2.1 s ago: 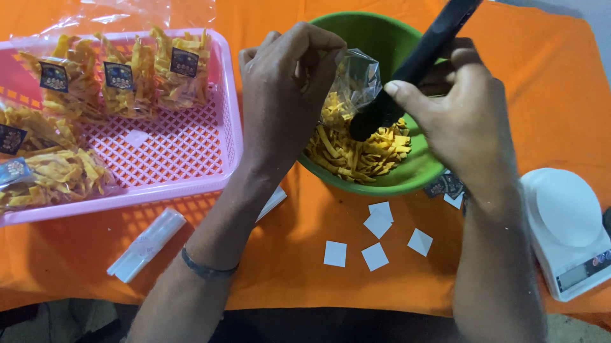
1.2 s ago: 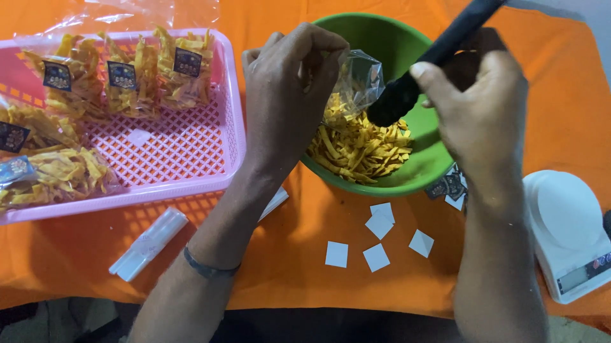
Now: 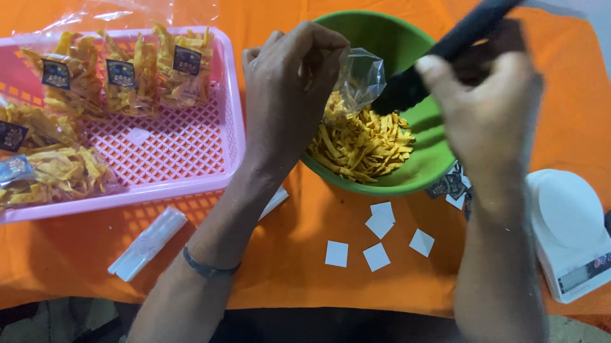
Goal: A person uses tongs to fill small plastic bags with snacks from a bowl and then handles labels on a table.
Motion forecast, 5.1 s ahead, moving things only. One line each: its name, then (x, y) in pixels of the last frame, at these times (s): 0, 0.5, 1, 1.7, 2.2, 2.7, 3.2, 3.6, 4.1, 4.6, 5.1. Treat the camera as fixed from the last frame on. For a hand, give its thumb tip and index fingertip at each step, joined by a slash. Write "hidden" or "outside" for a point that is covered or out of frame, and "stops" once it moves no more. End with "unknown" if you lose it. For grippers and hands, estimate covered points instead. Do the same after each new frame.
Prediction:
black tongs: (447, 51) (434, 54) (459, 51) (497, 34) (469, 42) (471, 41) (457, 63) (479, 30) (461, 55) (447, 43) (424, 52)
bunch of yellow snack strips: hidden hidden hidden (379, 40) (353, 62) (352, 74) (355, 78) (347, 93) hidden hidden hidden
right hand: (429, 59)/(462, 52) (408, 75)/(439, 62) (445, 51)/(469, 50) (559, 43)/(582, 3) (492, 37)/(514, 9) (507, 40)/(528, 14) (489, 37)/(488, 51) (521, 25)/(513, 13) (484, 68)/(521, 20) (417, 56)/(451, 46) (385, 82)/(405, 70)

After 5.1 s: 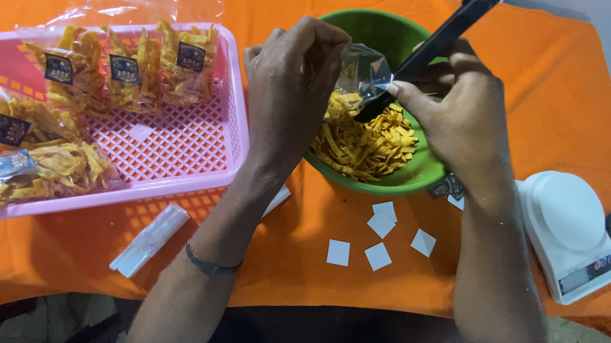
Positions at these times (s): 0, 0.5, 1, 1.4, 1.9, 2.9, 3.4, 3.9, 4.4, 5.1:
black tongs: (428, 53) (450, 49) (424, 57) (453, 45) (505, 19) (462, 46) (434, 50) (488, 38) (501, 49) (486, 48)
bunch of yellow snack strips: hidden hidden hidden hidden hidden hidden hidden (376, 58) (370, 48) (364, 65)
right hand: (389, 83)/(408, 71) (427, 59)/(440, 53) (391, 82)/(415, 70) (427, 56)/(446, 49) (534, 18)/(557, 2) (439, 53)/(471, 39) (403, 73)/(421, 62) (481, 38)/(511, 19) (521, 61)/(562, 16) (474, 56)/(528, 38)

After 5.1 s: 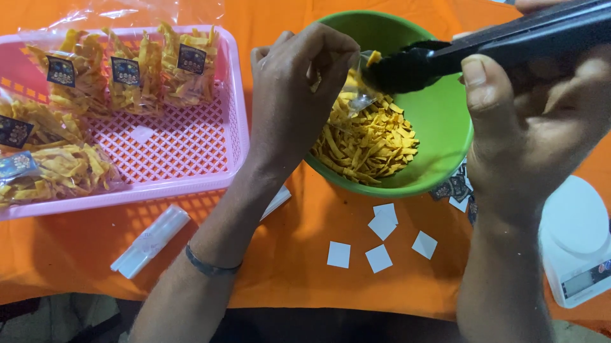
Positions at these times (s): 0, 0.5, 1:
black tongs: (487, 50) (508, 29) (431, 60)
left hand: (352, 55)/(352, 60) (343, 47)/(341, 55) (346, 49)/(343, 56)
right hand: (475, 58)/(530, 39) (525, 40)/(546, 44) (406, 82)/(427, 74)

